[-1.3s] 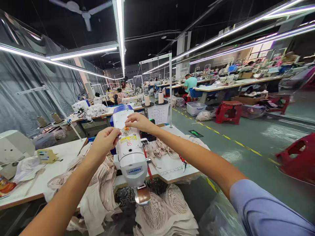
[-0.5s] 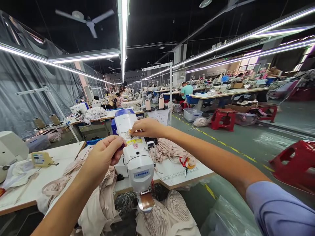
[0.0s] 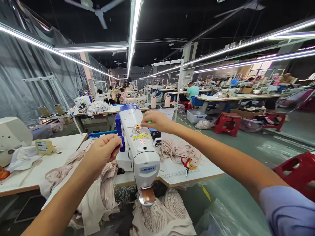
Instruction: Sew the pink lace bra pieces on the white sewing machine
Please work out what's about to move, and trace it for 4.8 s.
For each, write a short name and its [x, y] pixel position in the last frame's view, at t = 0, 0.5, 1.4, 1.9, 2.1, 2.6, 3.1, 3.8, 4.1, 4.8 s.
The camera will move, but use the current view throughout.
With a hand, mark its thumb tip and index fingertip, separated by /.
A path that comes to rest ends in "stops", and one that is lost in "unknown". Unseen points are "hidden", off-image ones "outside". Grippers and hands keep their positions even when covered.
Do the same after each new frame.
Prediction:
small metal bobbin case: hidden hidden hidden hidden hidden hidden hidden outside outside [160, 234]
left hand: [123, 140]/[118, 149] [127, 131]/[128, 139] [133, 114]/[131, 120] [130, 119]/[127, 125] [131, 118]/[128, 123] [138, 128]/[133, 132] [122, 156]/[116, 166] outside/[162, 234] [154, 233]/[156, 229] [155, 222]/[156, 216]
right hand: [138, 124]/[139, 126] [137, 122]/[139, 124] [134, 122]/[137, 124] [136, 125]/[139, 126] [136, 122]/[139, 124] [143, 124]/[142, 125] [127, 125]/[129, 123] outside outside/[166, 233] outside/[157, 232]

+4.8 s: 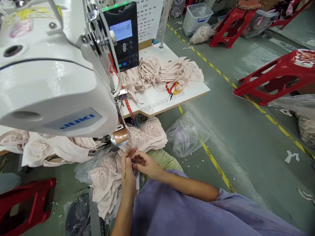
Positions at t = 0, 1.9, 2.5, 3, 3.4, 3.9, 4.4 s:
small metal bobbin case: [133, 162] [128, 161] [138, 167] [138, 166] [139, 166] [138, 164] hidden
black thread snips on a red ribbon: [136, 123] [163, 116] [161, 147] [149, 148] [148, 152] [147, 151] [145, 149]
left hand: [128, 157]/[130, 149] [126, 158]/[125, 146] [140, 163]/[135, 145] [141, 166]/[135, 146] stops
right hand: [132, 166]/[131, 160] [169, 106]/[166, 107] [157, 143]/[152, 150] [145, 147]/[143, 155] [141, 160]/[139, 165] [140, 157]/[141, 163] [137, 158]/[139, 162]

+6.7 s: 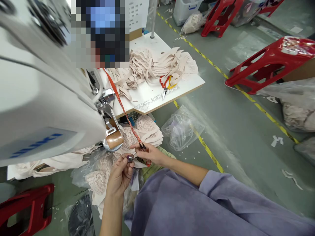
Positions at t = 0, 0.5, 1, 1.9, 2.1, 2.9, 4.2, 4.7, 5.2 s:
pink lace bra piece: [99, 179] [99, 179] [99, 179] [99, 179] [99, 179] [94, 211] [155, 183] [149, 178] [141, 171]
left hand: [129, 158]/[128, 156] [116, 145]/[111, 142] [112, 143]/[108, 143] [82, 179]/[82, 177] [90, 189]/[89, 191] [74, 206]/[77, 206] unknown
right hand: [135, 155]/[129, 150] [117, 144]/[120, 144] [115, 136]/[120, 135] [145, 161]/[142, 158] [125, 188]/[120, 183] [104, 200]/[106, 191] [143, 183]/[141, 181] [103, 40]/[108, 27] [126, 112]/[118, 103]

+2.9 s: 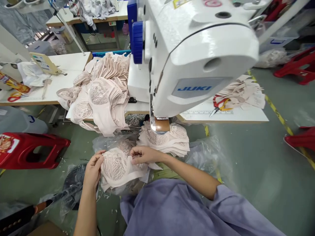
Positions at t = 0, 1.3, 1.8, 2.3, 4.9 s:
pink lace bra piece: [121, 167] [185, 170] [190, 161] [195, 150] [171, 128]
right hand: [132, 164]/[132, 159] [177, 168]/[173, 166] [196, 39]/[204, 30] [207, 100]/[199, 91] [199, 118]/[191, 117]

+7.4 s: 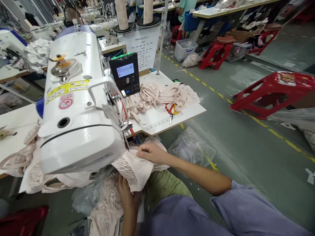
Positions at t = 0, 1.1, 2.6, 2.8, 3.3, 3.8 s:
pink lace bra piece: [134, 168] [102, 222] [109, 209] stops
pink lace bra piece: [155, 143] [155, 143] [136, 179] [137, 176] [137, 173] [139, 171]
left hand: [133, 185]/[126, 173] [109, 226]/outside [122, 164]/[120, 172] [117, 161]/[115, 175] [115, 161]/[112, 175] [112, 163]/[107, 177]
right hand: [136, 155]/[143, 157] [126, 217]/[120, 193] [129, 162]/[137, 163] [128, 158]/[136, 159] [128, 155]/[133, 152] [149, 177]/[147, 179]

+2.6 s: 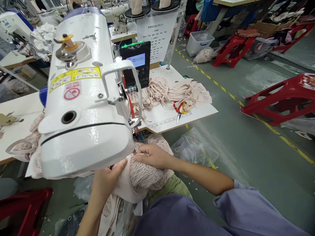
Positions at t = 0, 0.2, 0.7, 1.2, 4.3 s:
pink lace bra piece: [138, 176] [139, 172] [139, 170] [141, 167] [138, 157]
left hand: [125, 160]/[123, 168] [120, 156]/[117, 170] [118, 156]/[114, 170] [115, 158]/[110, 172] [113, 153]/[111, 158]
right hand: [133, 158]/[140, 160] [131, 154]/[139, 155] [132, 151]/[137, 149] [151, 175]/[148, 176] [155, 144]/[152, 142]

